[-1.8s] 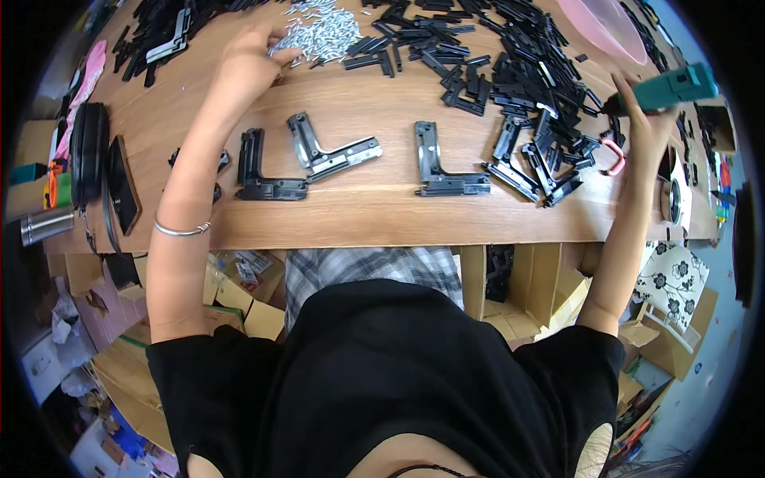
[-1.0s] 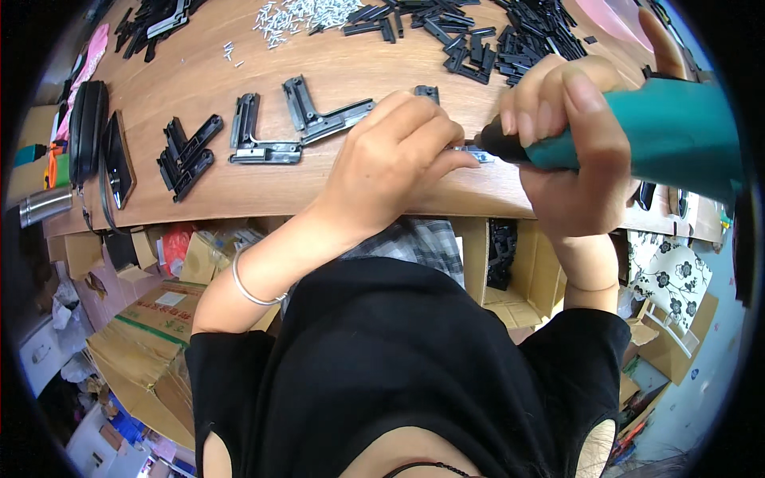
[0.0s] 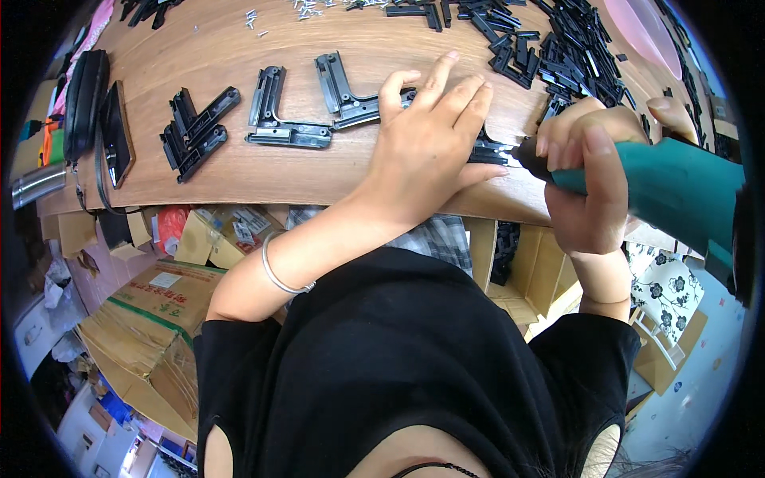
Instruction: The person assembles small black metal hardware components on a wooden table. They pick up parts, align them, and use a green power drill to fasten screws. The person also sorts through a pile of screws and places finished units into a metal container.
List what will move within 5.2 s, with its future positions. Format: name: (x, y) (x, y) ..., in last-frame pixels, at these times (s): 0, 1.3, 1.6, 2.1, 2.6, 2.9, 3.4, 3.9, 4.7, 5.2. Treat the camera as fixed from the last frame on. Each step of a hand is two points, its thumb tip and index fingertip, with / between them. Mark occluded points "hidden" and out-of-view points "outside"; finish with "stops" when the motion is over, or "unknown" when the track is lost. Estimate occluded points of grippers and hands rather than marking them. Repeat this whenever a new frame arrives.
green power drill: (651, 185) (693, 201) (695, 212) (679, 211) (672, 196) (674, 179) (687, 189) (698, 212) (691, 249) (688, 234)
black L-shaped bracket: (480, 147) (458, 132) stops
black L-shaped bracket: (555, 145) (555, 145) (555, 145) (562, 166) (555, 160) (556, 163) (537, 131) stops
left hand: (490, 173)/(487, 93) (474, 42)/(460, 29) (568, 165)/(568, 146) (556, 179)/(573, 138) (547, 180)/(559, 144) (545, 180)/(551, 146) (476, 24)/outside (445, 3)/outside (583, 196)/(597, 160) (578, 192)/(589, 167)
right hand: (565, 136)/(604, 110) (697, 171)/(679, 182) (693, 174)/(690, 173) (638, 177)/(640, 178) (622, 157)/(652, 147) (627, 135)/(656, 102) (676, 162)/(699, 129) (694, 187)/(688, 163) (681, 208)/(675, 212) (662, 185)/(679, 175)

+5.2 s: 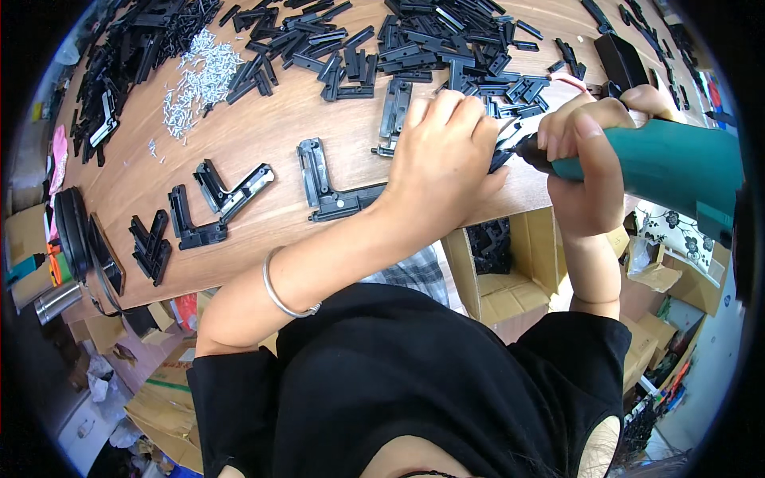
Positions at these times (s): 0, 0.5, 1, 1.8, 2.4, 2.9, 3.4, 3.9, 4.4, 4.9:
green power drill: (651, 161) (670, 111) (583, 25) stops
black L-shaped bracket: (392, 125) (392, 125) (392, 125) (392, 125) (392, 125) (392, 125) (392, 125) (392, 125) (403, 106) (357, 187)
black L-shaped bracket: (502, 153) (505, 145) (458, 109) (428, 113) (363, 259) (359, 274) (355, 288) (361, 256) (426, 149) (396, 164)
black L-shaped bracket: hidden hidden hidden (636, 33) (464, 250) (438, 274) (435, 276) (442, 236) (539, 172) (558, 156)
left hand: (497, 170)/(492, 137) (493, 169)/(488, 139) (423, 55)/(485, 80) (397, 75)/(472, 77) (322, 234)/(392, 196) unknown
right hand: (576, 117)/(597, 89) (611, 91)/(604, 88) (599, 22)/outside (669, 51)/(656, 33) (514, 223)/(483, 192) (469, 244)/(432, 203) (471, 241)/(433, 208) (481, 198)/(450, 172) (585, 157)/(564, 124) (597, 133)/(565, 99)

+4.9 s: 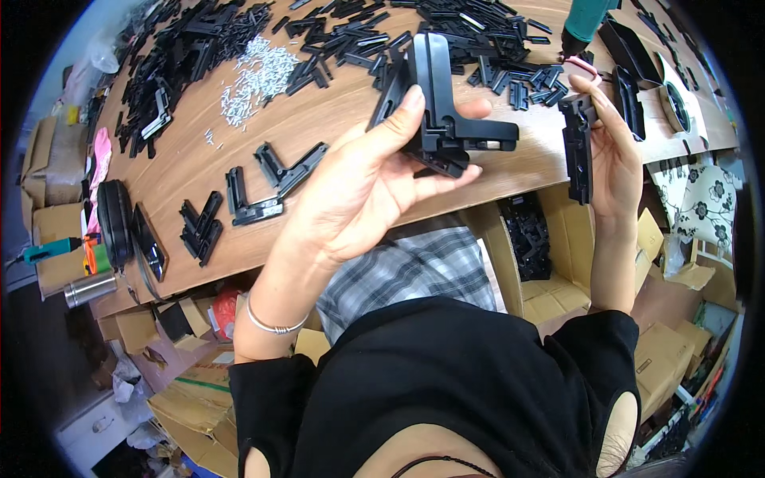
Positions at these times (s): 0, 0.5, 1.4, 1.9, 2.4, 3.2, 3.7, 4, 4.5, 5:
green power drill: (586, 22) (586, 22) (586, 22) (586, 22) (586, 22) (586, 22) (586, 22) (586, 22) outside outside
black L-shaped bracket: (376, 158) (376, 158) (420, 163) (438, 142) (489, 180) hidden hidden hidden hidden hidden
black L-shaped bracket: (412, 137) (317, 165) (391, 194) (435, 213) (499, 217) hidden hidden hidden hidden hidden
black L-shaped bracket: (442, 119) (346, 183) (425, 193) (472, 201) (523, 241) hidden hidden hidden hidden hidden
black L-shaped bracket: (577, 125) (519, 121) (515, 105) (595, 156) (604, 201) hidden hidden hidden hidden hidden
black L-shaped bracket: (285, 179) (285, 179) (285, 179) (285, 179) (285, 179) (285, 179) (335, 148) (357, 132) stops
black L-shaped bracket: (241, 210) (241, 210) (241, 210) (241, 210) (241, 210) (241, 210) (276, 178) (293, 181) stops
left hand: (407, 85)/(460, 91) (290, 157)/(358, 142) (399, 182)/(399, 151) (463, 155)/(487, 163) (525, 213)/(532, 202) (397, 249)/(411, 217) (352, 162)/(329, 124) (341, 180)/(288, 131) (283, 119)/(256, 106) (250, 90)/(245, 90)
right hand: (605, 99)/(574, 75) (543, 79)/(515, 58) (510, 142)/(485, 99) (617, 121)/(582, 94) (636, 183)/(611, 152) unknown

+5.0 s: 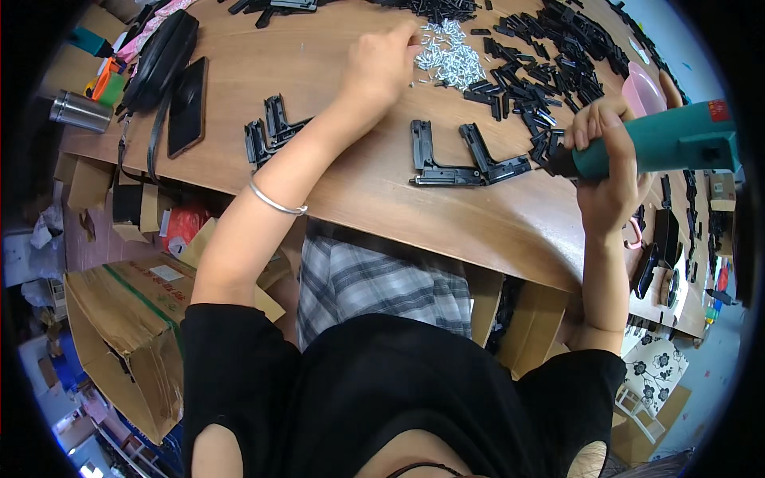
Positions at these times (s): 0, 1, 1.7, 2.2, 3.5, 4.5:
green power drill: (657, 141) (619, 165) (596, 144) (612, 138) (518, 134) (479, 120)
left hand: (424, 56)/(417, 52) (503, 189)/(502, 133) (491, 187)/(487, 129) (493, 176)/(497, 125) (449, 169)/(447, 138) (447, 184)/(423, 100)
right hand: (606, 118)/(596, 108) (592, 138)/(567, 148) (553, 141)/(565, 111) (626, 120)/(604, 109) (527, 122)/(520, 89) (480, 111)/(472, 43)

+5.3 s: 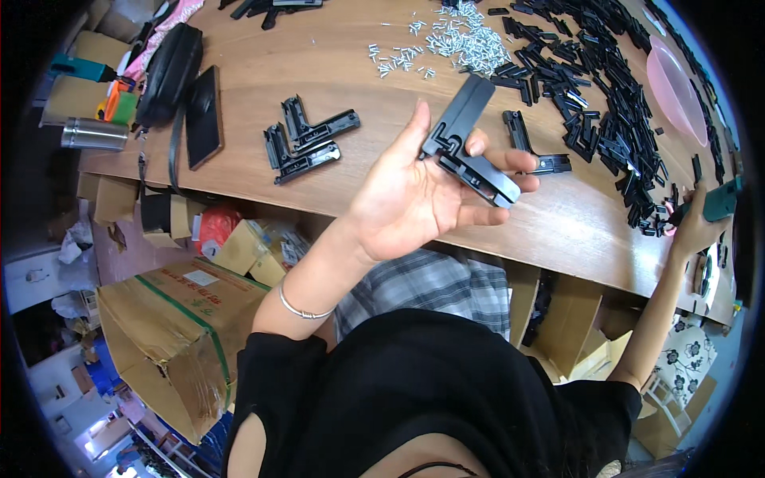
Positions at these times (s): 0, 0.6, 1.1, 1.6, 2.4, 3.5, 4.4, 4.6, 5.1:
green power drill: (717, 201) (709, 179) stops
black L-shaped bracket: (526, 155) (534, 168) (521, 217) (509, 268) (569, 304) (599, 342) hidden hidden hidden
black L-shaped bracket: (449, 146) (432, 169) (395, 200) (423, 229) (499, 280) hidden hidden hidden hidden
black L-shaped bracket: (304, 130) (304, 130) (304, 130) (304, 130) (304, 130) (304, 130) (341, 126) (426, 140) (535, 189)
black L-shaped bracket: (286, 164) (286, 164) (286, 164) (286, 164) (286, 164) (286, 164) (312, 180) (342, 177) (441, 179)
left hand: (411, 98)/(465, 153) (377, 119)/(458, 182) (343, 149)/(444, 195) (380, 183)/(465, 244) (517, 265)/(540, 264) (540, 328)/(579, 302) (326, 195)/(305, 169) (355, 198)/(333, 165) (444, 199)/(438, 134)
right hand: (700, 179)/(710, 189) (548, 184)/(532, 149) (537, 179)/(500, 179) (531, 199)/(496, 212) (558, 247)/(539, 225) (580, 346)/(592, 314) (403, 129)/(377, 110) (493, 151)/(470, 134) (572, 207)/(574, 197)

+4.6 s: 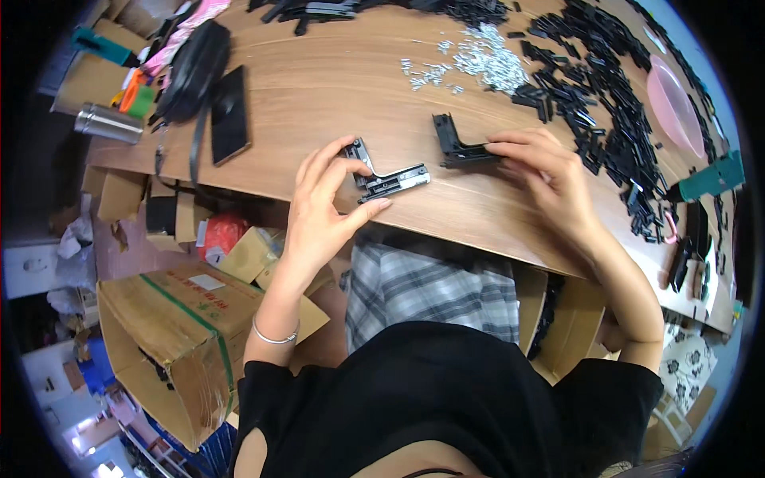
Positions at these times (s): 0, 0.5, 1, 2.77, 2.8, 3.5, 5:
black L-shaped bracket: (454, 149) (548, 199) (557, 211) (549, 215) (549, 215) (549, 215) (540, 215)
black L-shaped bracket: (371, 182) (465, 187) (482, 189) (480, 150) stops
left hand: (382, 203)/(363, 170) (467, 207)/(464, 145) (482, 214)/(487, 152) (544, 244)/(582, 171) (543, 244)/(581, 171) (587, 172)/(613, 173) (532, 227)/(566, 176)
right hand: (512, 163)/(493, 146) (581, 216)/(583, 207) (574, 237)/(586, 226) (606, 243)/(608, 231) (614, 268)/(618, 262) (639, 253)/(640, 233) (567, 253)/(567, 228)

